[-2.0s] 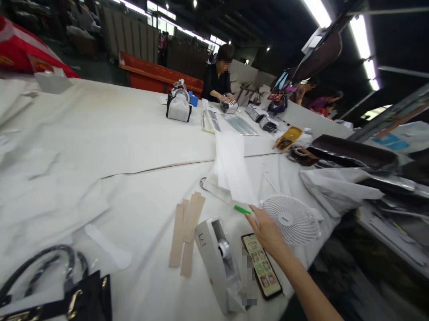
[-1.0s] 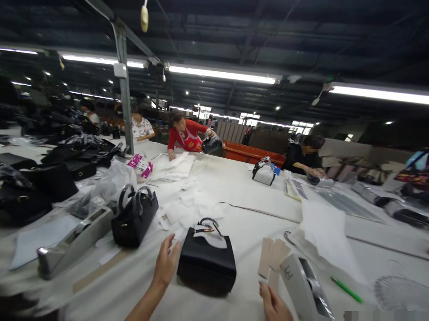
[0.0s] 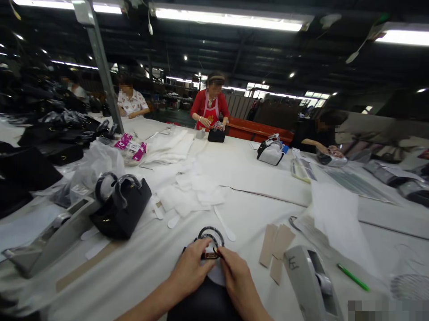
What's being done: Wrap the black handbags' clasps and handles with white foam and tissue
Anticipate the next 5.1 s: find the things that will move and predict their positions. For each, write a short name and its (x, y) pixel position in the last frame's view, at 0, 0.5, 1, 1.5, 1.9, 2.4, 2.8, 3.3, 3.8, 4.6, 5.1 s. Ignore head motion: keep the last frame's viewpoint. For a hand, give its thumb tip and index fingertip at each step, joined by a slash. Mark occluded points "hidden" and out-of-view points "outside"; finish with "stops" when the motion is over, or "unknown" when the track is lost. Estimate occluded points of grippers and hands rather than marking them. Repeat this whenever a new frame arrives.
black handbag with gold clasp: (204, 290) (207, 293) (207, 294) (207, 299) (216, 302) (202, 305) (204, 304) (204, 307) (201, 314) (201, 305) (212, 304)
white foam wrapping sheet: (214, 270) (212, 280) (210, 269) (209, 270) (214, 270) (209, 273) (210, 275) (210, 280) (209, 284) (207, 273) (212, 269)
left hand: (210, 259)/(214, 242) (206, 263)/(213, 243) (206, 259)/(215, 251) (202, 261)/(212, 262) (200, 260)/(213, 260) (212, 239)/(219, 243) (225, 254)/(229, 251) (226, 263)/(221, 259) (220, 263)/(226, 255) (210, 243)/(215, 244) (203, 273)/(214, 261)
right hand: (223, 259)/(215, 249) (220, 257)/(214, 247) (214, 263)/(209, 255) (218, 258)/(215, 250) (224, 243)/(214, 239) (225, 267)/(224, 254) (234, 256)/(231, 257) (238, 259)/(233, 261) (235, 274)/(233, 260) (223, 258)/(217, 249) (221, 259)/(216, 252)

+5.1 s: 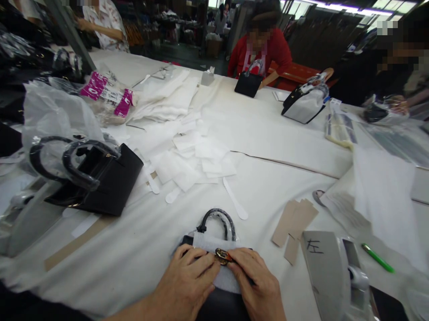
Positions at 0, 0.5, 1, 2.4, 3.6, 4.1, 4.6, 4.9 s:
black handbag with gold clasp: (218, 290) (216, 286) (214, 292) (210, 286) (214, 301) (219, 246) (218, 266) (211, 275)
white foam wrapping sheet: (220, 265) (218, 265) (210, 257) (217, 263) (219, 279) (224, 245) (222, 249) (218, 249)
left hand: (208, 279)/(224, 265) (207, 277)/(219, 268) (205, 280)/(217, 274) (179, 239)/(183, 231) (211, 259)/(212, 266) (207, 267)/(217, 248) (213, 252)/(211, 253) (209, 247)/(213, 234)
right hand: (234, 262)/(227, 253) (232, 267)/(219, 258) (223, 260)/(223, 265) (243, 258)/(245, 245) (229, 259)/(222, 266) unknown

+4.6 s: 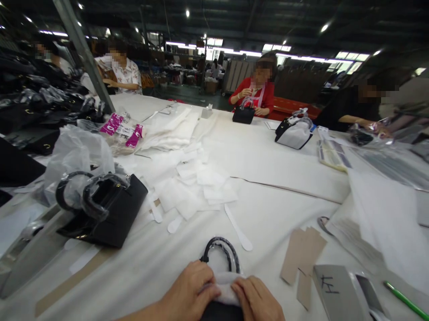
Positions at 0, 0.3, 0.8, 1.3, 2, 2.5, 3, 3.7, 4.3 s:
black handbag with gold clasp: (221, 308) (214, 319) (221, 264) (216, 292) outside outside outside outside outside
white foam wrapping sheet: (225, 287) (220, 286) (224, 292) (228, 298) (231, 304) (230, 309) (228, 309) (235, 309) (234, 307)
left hand: (215, 289)/(213, 290) (211, 284)/(214, 268) (218, 279)/(217, 286) unknown
right hand: (240, 287)/(235, 285) (241, 297)/(225, 293) (228, 275)/(232, 282) (236, 289)/(233, 295) (241, 310)/(232, 312) outside outside outside (238, 303)/(236, 295)

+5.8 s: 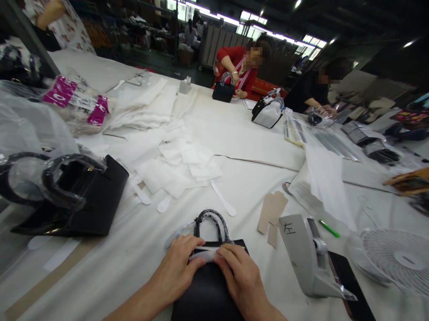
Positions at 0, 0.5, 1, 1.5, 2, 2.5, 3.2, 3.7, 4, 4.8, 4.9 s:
black handbag with gold clasp: (209, 285) (206, 283) (205, 283) (216, 290) (220, 285) (219, 286) (213, 293) (199, 294) (198, 291) (204, 285) (205, 284)
white foam wrapping sheet: (206, 255) (208, 252) (206, 256) (202, 257) (204, 253) (202, 253) (217, 249) (210, 249) (215, 251) stops
left hand: (199, 256)/(206, 246) (202, 245)/(209, 247) (195, 256)/(202, 259) (180, 267)/(204, 262) (179, 267)/(204, 262) (179, 268)/(203, 263) (189, 262)/(205, 262) (188, 265)/(202, 264) (186, 265)/(200, 263) (185, 255)/(199, 260) (185, 255)/(199, 259)
right hand: (222, 257)/(216, 254) (209, 261)/(202, 252) (214, 255)/(204, 248) (238, 259)/(233, 259) (346, 286)/(342, 294) (363, 314)/(354, 314) (238, 269)/(233, 264) (205, 250)/(204, 250) (205, 250)/(205, 248) (208, 258)/(208, 251) (207, 259)/(210, 253)

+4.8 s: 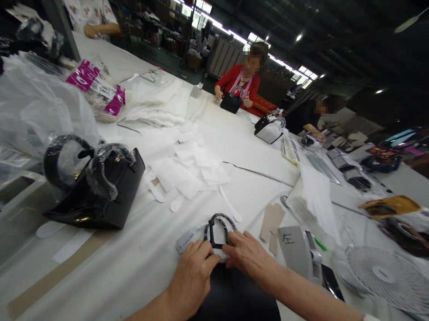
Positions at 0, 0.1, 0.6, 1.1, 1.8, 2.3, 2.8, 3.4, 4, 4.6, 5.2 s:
black handbag with gold clasp: (227, 287) (228, 286) (233, 273) (247, 293) outside outside outside outside outside outside outside
white foam wrapping sheet: (220, 255) (221, 256) (218, 254) (213, 290) (213, 290) (213, 290) (213, 290) (213, 290) (213, 290) (213, 290) hidden
left hand: (209, 257)/(222, 263) (209, 257)/(222, 262) (204, 262)/(204, 244) (216, 310)/(209, 268) outside/(206, 314) outside outside outside outside outside/(217, 301) (210, 319)/(213, 308)
right hand: (227, 261)/(227, 255) (227, 263)/(229, 257) (234, 252)/(230, 243) (274, 276)/(263, 262) outside/(291, 317) outside outside outside outside outside (286, 312)/(271, 299)

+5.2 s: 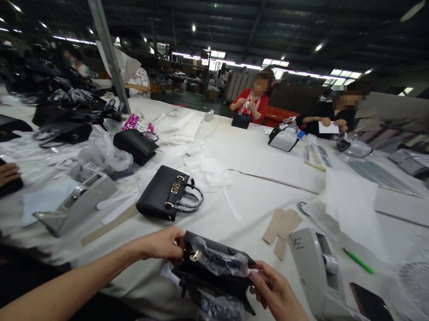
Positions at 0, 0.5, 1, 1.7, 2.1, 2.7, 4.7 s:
black handbag with gold clasp: (216, 275) (220, 261) (222, 256) (223, 258) (222, 257) stops
brown cardboard strip: (273, 226) (273, 226) (273, 226) (272, 222) (276, 220) (231, 226) hidden
brown cardboard strip: (286, 225) (286, 225) (286, 225) (286, 225) (270, 212) (258, 218) (258, 218)
left hand: (182, 257)/(187, 254) (171, 241)/(172, 238) (177, 238)/(178, 235) (196, 232)/(206, 216) (213, 236)/(213, 238) (217, 217)/(213, 227) unknown

